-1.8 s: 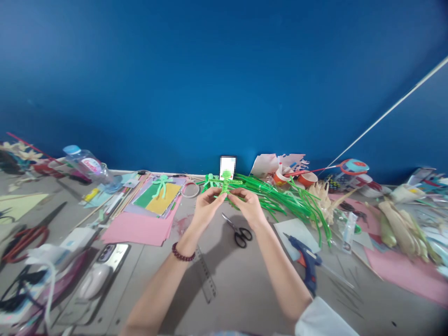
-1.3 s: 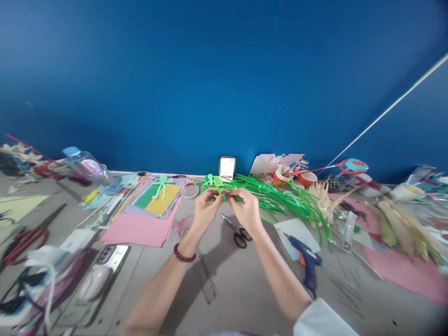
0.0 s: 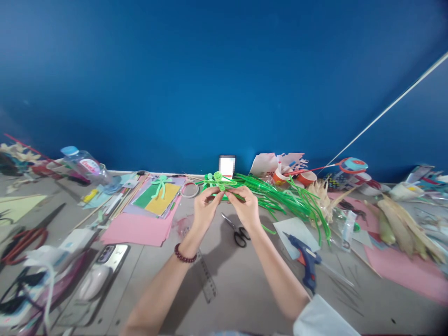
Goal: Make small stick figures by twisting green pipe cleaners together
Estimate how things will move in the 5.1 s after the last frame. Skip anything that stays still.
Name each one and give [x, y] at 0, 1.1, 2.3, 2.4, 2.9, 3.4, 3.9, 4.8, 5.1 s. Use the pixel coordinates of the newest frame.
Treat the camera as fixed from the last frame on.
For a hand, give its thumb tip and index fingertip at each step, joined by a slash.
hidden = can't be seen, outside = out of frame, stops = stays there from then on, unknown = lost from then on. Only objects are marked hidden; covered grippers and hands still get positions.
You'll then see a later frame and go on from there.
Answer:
green pipe cleaner stick figure: [222, 186] [222, 186] [222, 184] [223, 184] [217, 188] [214, 187] [217, 186] [213, 186] [213, 187]
left hand: [223, 193]/[223, 192] [223, 194]/[223, 192] [224, 193]/[224, 192] [224, 192]/[223, 191] [224, 193]/[219, 197] [220, 191]/[214, 198] [223, 194]/[221, 197] [220, 191]/[218, 193] [220, 191]/[218, 195]
right hand: [228, 193]/[225, 191] [230, 194]/[224, 194] [230, 194]/[226, 192] [228, 195]/[227, 191] [227, 196]/[231, 184] [230, 197]/[224, 192] [230, 195]/[224, 195] [224, 196]/[223, 200] [225, 199]/[221, 201]

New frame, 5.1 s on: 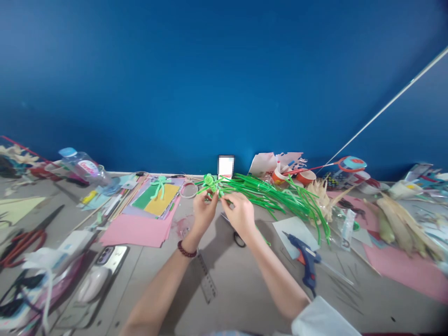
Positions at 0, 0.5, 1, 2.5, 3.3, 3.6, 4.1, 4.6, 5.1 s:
left hand: [219, 191]/[217, 195] [224, 196]/[220, 195] [225, 199]/[221, 202] [223, 201]/[222, 200] [221, 194]/[220, 195] [221, 193]/[219, 194] [219, 192]/[216, 198] [223, 198]/[222, 197] [217, 191]/[214, 193]
right hand: [224, 199]/[220, 201] [231, 191]/[229, 195] [229, 194]/[228, 197] [227, 196]/[225, 198] [226, 196]/[225, 200] [223, 197]/[224, 202] [219, 200]/[218, 206] [229, 194]/[226, 197] [217, 200]/[218, 211]

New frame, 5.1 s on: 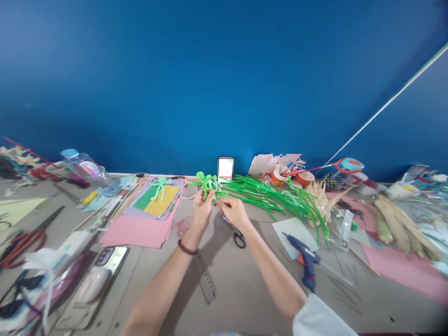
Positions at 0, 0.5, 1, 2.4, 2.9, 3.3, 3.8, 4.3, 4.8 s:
green pipe cleaner stick figure: [206, 186] [211, 186] [210, 186] [212, 187] [209, 184] [205, 185] [212, 187] [201, 183] [215, 188]
right hand: [217, 201]/[218, 212] [225, 200]/[222, 205] [220, 202]/[222, 214] [227, 197]/[223, 202] [223, 196]/[221, 206] [215, 206]/[216, 218] [235, 192]/[231, 197] [216, 201]/[215, 213] [226, 198]/[225, 208]

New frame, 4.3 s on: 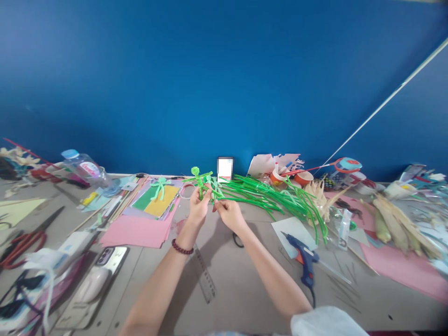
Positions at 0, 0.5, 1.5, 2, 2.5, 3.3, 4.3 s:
green pipe cleaner stick figure: [200, 183] [214, 188] [211, 187] [207, 187] [209, 188] [208, 191] [205, 189]
left hand: [211, 190]/[211, 190] [218, 196]/[219, 198] [225, 197]/[222, 198] [223, 196]/[219, 197] [218, 192]/[219, 195] [226, 198]/[226, 197] [222, 196]/[222, 197]
right hand: [215, 201]/[214, 213] [225, 197]/[224, 208] [234, 190]/[230, 186] [225, 196]/[222, 194] [226, 195]/[222, 195] [226, 198]/[224, 201] [228, 196]/[226, 197]

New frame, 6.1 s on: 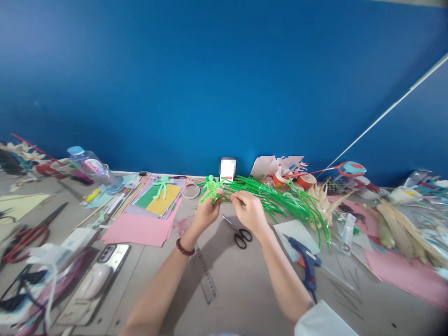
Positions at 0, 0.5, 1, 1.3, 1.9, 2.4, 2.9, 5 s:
green pipe cleaner stick figure: [212, 189] [202, 187] [210, 188] [210, 187] [203, 185] [201, 188] [207, 190] [210, 183]
right hand: [234, 198]/[228, 202] [225, 198]/[224, 207] [231, 199]/[228, 205] [236, 195]/[235, 205] [228, 197]/[225, 198] [228, 198]/[223, 199] [231, 197]/[226, 198] [220, 204]/[223, 209]

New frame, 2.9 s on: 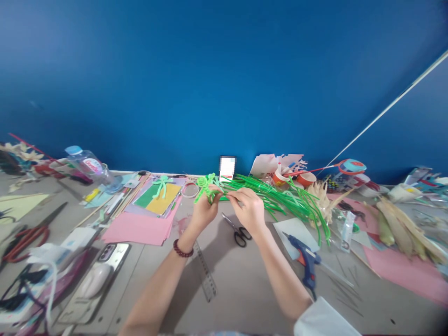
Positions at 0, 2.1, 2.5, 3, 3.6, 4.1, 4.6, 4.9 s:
green pipe cleaner stick figure: [206, 189] [209, 182] [209, 182] [208, 181] [208, 182] [216, 184] [221, 206] [223, 209]
right hand: [231, 196]/[226, 196] [219, 203]/[222, 208] [219, 202]/[224, 207] [224, 197]/[227, 203] [224, 199]/[227, 205] [231, 195]/[229, 198] [228, 199]/[228, 204] [231, 196]/[236, 206]

